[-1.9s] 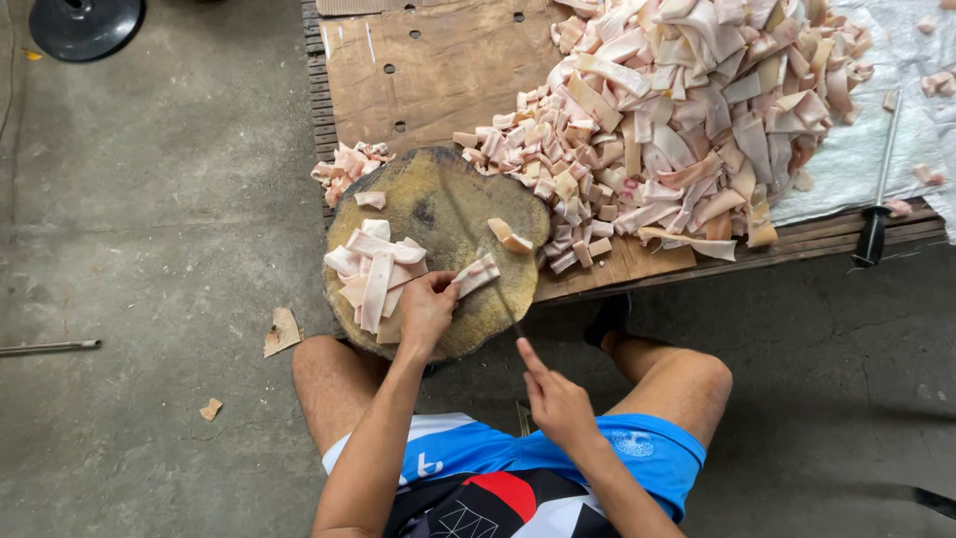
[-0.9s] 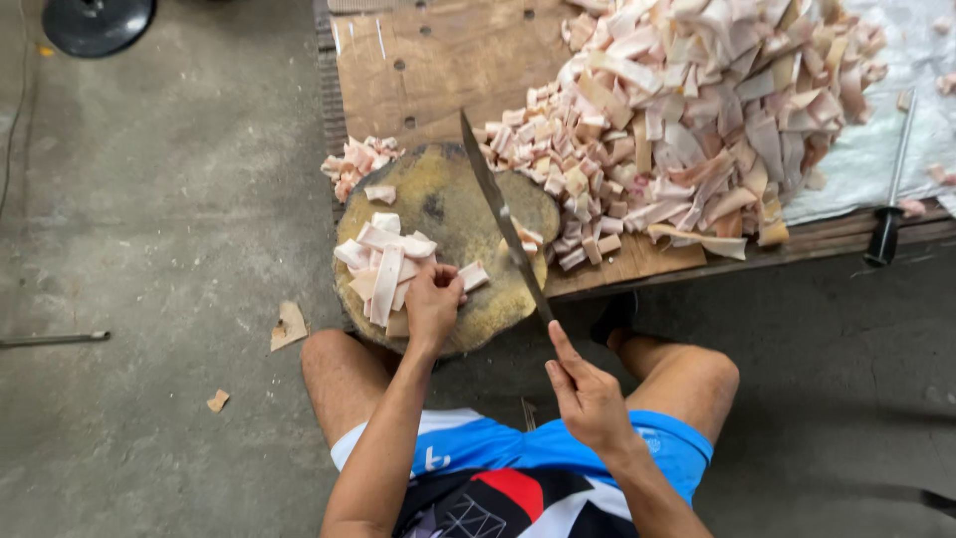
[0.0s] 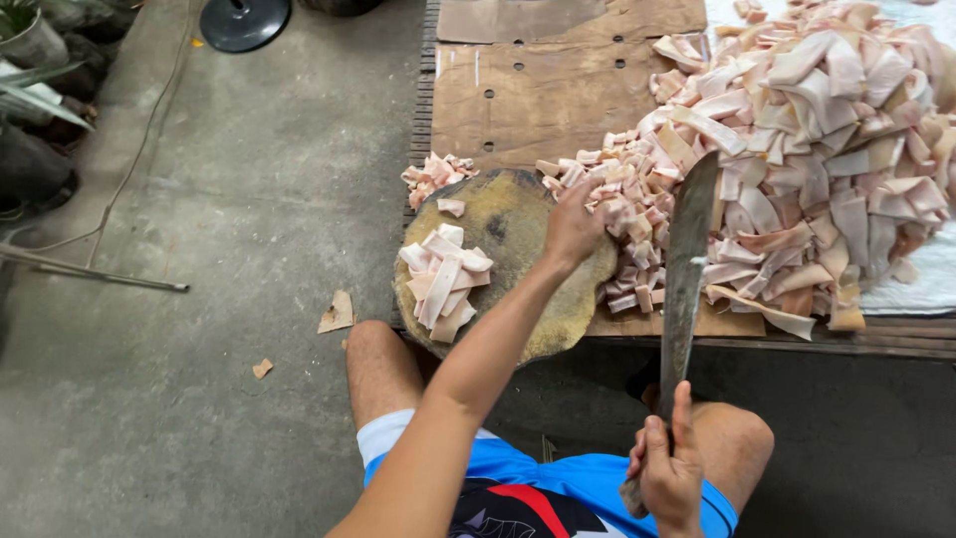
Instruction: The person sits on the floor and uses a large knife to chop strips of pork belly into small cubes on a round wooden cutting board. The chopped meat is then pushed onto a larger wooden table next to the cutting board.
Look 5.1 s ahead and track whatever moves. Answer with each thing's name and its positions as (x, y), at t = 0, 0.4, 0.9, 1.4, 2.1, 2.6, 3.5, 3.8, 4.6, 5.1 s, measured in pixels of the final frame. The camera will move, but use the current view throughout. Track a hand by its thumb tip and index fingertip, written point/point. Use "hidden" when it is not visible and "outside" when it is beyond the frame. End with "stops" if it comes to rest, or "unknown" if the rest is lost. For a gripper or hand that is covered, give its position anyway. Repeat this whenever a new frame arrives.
large machete-like knife: (680, 306) (606, 324) (615, 321) (588, 323) (574, 322) (572, 319) (657, 323) (589, 326) (588, 327) (610, 318)
narrow pale pork strip: hidden (476, 217) (556, 284) (553, 297) (557, 297) (556, 300) hidden hidden hidden hidden
long wide pale pork strip: hidden hidden (473, 246) (473, 246) (473, 246) (473, 246) (473, 246) (473, 246) (492, 211) (546, 277)
small pork scrap: (450, 206) (450, 206) (450, 206) (450, 206) (450, 206) (450, 206) (450, 206) (482, 175) hidden hidden
left hand: (607, 205)/(598, 179) (475, 230)/(461, 229) (535, 282)/(530, 280) (526, 303)/(524, 296) (532, 297)/(531, 292) (530, 300)/(526, 297) (584, 195)/(597, 177) (472, 198)/(472, 193) (493, 223)/(476, 211) (509, 280)/(505, 270)
right hand: (651, 427)/(683, 385) (599, 415)/(618, 374) (610, 427)/(632, 384) (595, 411)/(608, 371) (584, 407)/(595, 366) (572, 427)/(589, 389) (631, 433)/(659, 391) (591, 420)/(604, 380) (595, 407)/(606, 370) (604, 419)/(622, 378)

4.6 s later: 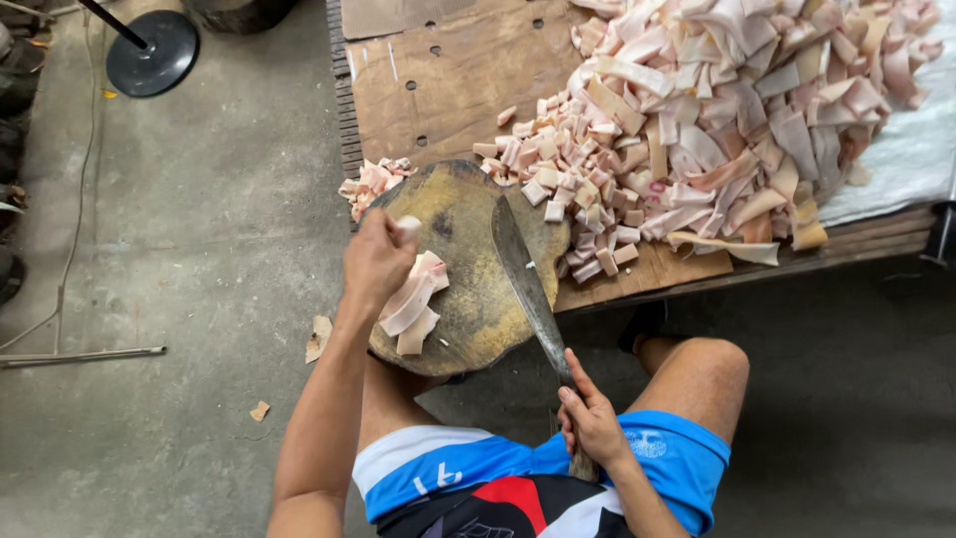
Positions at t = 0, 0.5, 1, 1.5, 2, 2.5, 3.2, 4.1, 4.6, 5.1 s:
large machete-like knife: (541, 314) (556, 302) (520, 280) (521, 276) (525, 227) (530, 296) (527, 271) (508, 229) (510, 287) (495, 301)
long wide pale pork strip: (403, 230) (480, 279) (473, 280) (479, 270) (480, 287) (476, 296) (479, 288) (480, 297) (479, 299) (485, 290)
left hand: (415, 238)/(395, 230) (449, 289)/(444, 280) (451, 296)/(444, 282) (454, 295)/(448, 283) (461, 303)/(457, 290) (461, 305)/(459, 295) (464, 304)/(457, 293) (466, 307)/(460, 296) (471, 306)/(467, 300) (475, 298)/(472, 293)
right hand: (563, 393)/(569, 352) (572, 403)/(581, 358) (553, 356)/(550, 314) (558, 358)/(552, 322) (577, 387)/(589, 352) (559, 367)/(557, 326) (552, 358)/(555, 317) (555, 385)/(565, 339) (540, 370)/(542, 328) (519, 380)/(517, 342)

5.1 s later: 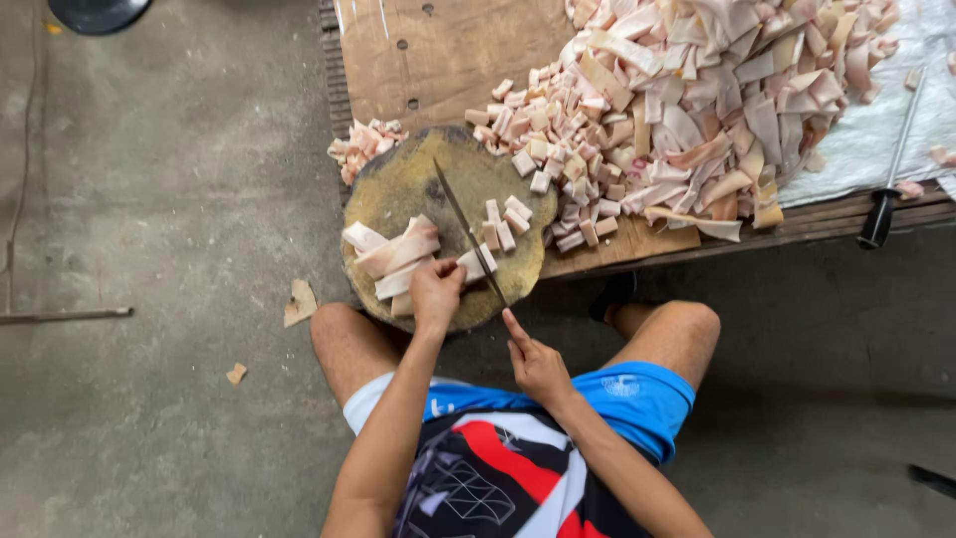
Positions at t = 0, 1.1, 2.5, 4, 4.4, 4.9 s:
large machete-like knife: (487, 272) (498, 289) (558, 267) (510, 218) (503, 247) (511, 190)
pork strip with reddish tip: (396, 251) (396, 251) (396, 251) (465, 259) (468, 250) (469, 250)
left hand: (463, 273)/(459, 268) (460, 275)/(452, 266) (422, 227)/(419, 212) (443, 269)/(434, 256) (443, 269)/(437, 257) (447, 266)/(443, 254)
right hand: (510, 347)/(509, 310) (517, 344)/(518, 304) (577, 351)/(586, 306) (547, 329)/(553, 281) (533, 327)/(534, 284) (540, 332)/(549, 295)

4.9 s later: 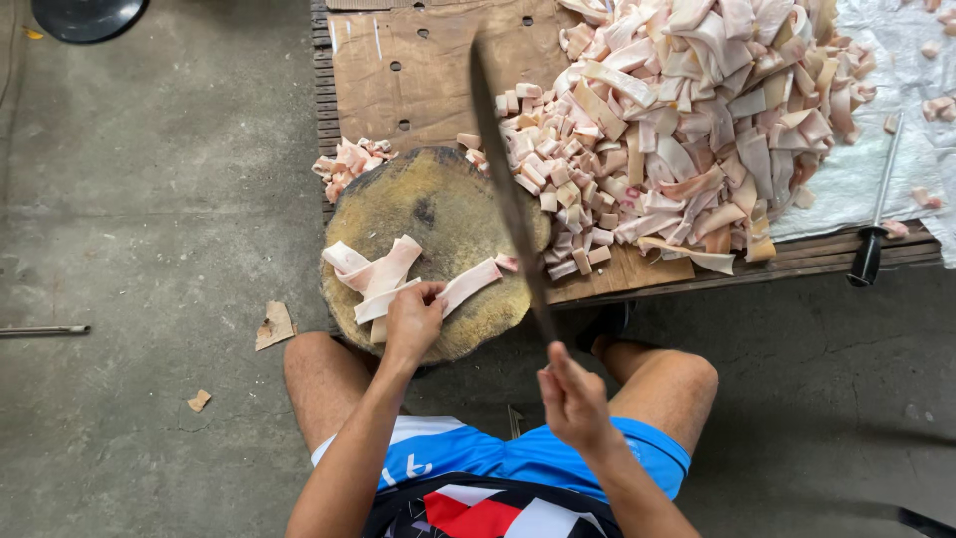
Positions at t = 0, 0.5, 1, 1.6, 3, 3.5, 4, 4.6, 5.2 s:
large machete-like knife: (517, 232) (533, 228) (502, 281) (488, 306) (582, 243) (580, 259) (531, 298) (531, 301) (543, 275)
pork strip with reddish tip: (468, 284) (468, 284) (462, 291) (470, 304) hidden hidden hidden hidden hidden
thin pork strip with cream rind: hidden hidden hidden hidden hidden hidden (388, 266) (353, 249) (453, 261)
left hand: (445, 299)/(441, 286) (448, 298)/(447, 287) (451, 299)/(450, 289) (453, 296)/(449, 290) (537, 195)/(516, 167) (479, 276)/(476, 250) (391, 263)/(371, 274) (365, 243)/(343, 255) (448, 258)/(442, 245)
right hand: (539, 374)/(551, 340) (560, 378)/(576, 329) (528, 368)/(529, 326) (513, 373)/(512, 334) (581, 345)/(597, 307) (577, 344)/(602, 300) (534, 367)/(536, 343) (537, 361)/(538, 358) (533, 319)/(529, 314)

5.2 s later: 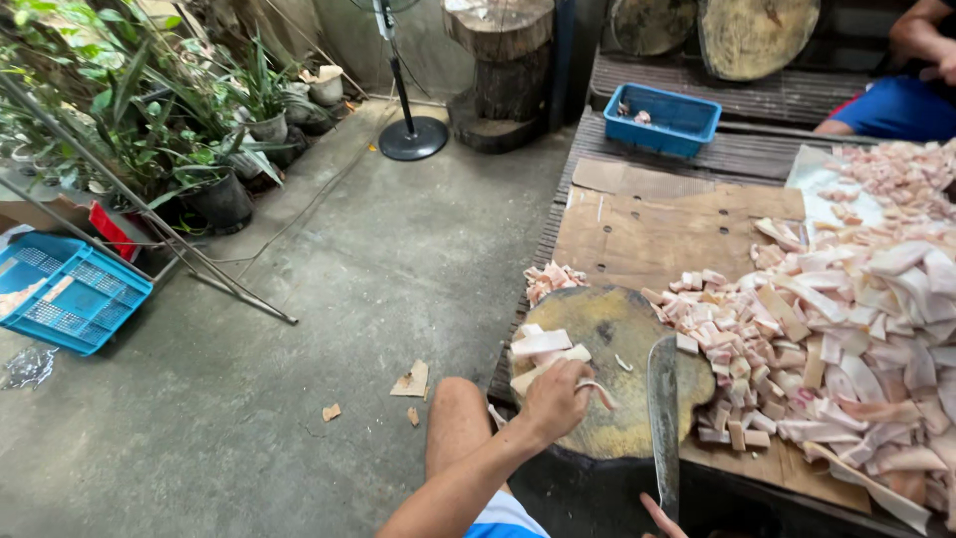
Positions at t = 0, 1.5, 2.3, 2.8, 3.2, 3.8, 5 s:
large machete-like knife: (666, 448) (640, 446) (641, 438) (612, 457) (644, 449) (656, 442) (636, 450)
thin pork strip with cream rind: (595, 390) (597, 441) (582, 448) (586, 444) (618, 446) (615, 426) (617, 437)
left hand: (591, 386)/(590, 373) (564, 440)/(566, 438) (568, 442)/(567, 438) (573, 446)/(572, 444) (615, 451)/(596, 429) (601, 440)/(604, 396) (599, 431)/(594, 427)
right hand: (644, 489)/(640, 483) outside/(656, 498) outside/(660, 508) outside/(633, 513) outside/(662, 506) outside/(674, 506) outside/(652, 514)

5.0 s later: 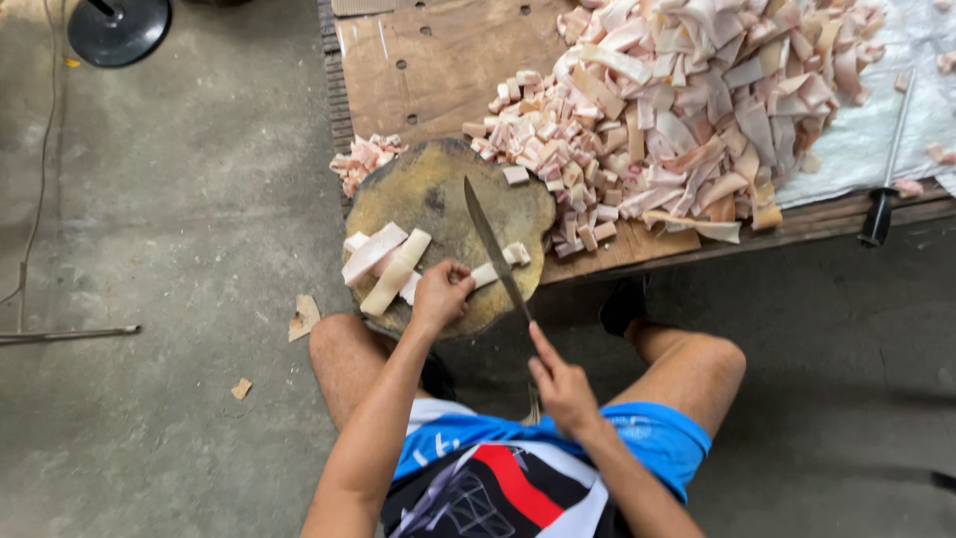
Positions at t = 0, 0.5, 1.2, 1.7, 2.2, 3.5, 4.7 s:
large machete-like knife: (505, 276) (491, 297) (631, 271) (531, 307) (550, 311) (544, 217) (522, 261)
long cream-colored pork strip: (396, 272) (396, 272) (396, 272) (405, 266) (433, 270) (478, 293) (479, 287)
left hand: (470, 275)/(465, 273) (443, 304)/(444, 301) (541, 190)/(531, 181) (403, 292)/(390, 257) (438, 260)/(435, 246) (448, 306)/(446, 300) (464, 293)/(460, 286)
right hand: (533, 363)/(536, 324) (522, 384)/(519, 344) (622, 380)/(642, 338) (552, 383)/(566, 338) (570, 370)/(563, 349) (576, 373)/(593, 333) (551, 356)/(554, 313)

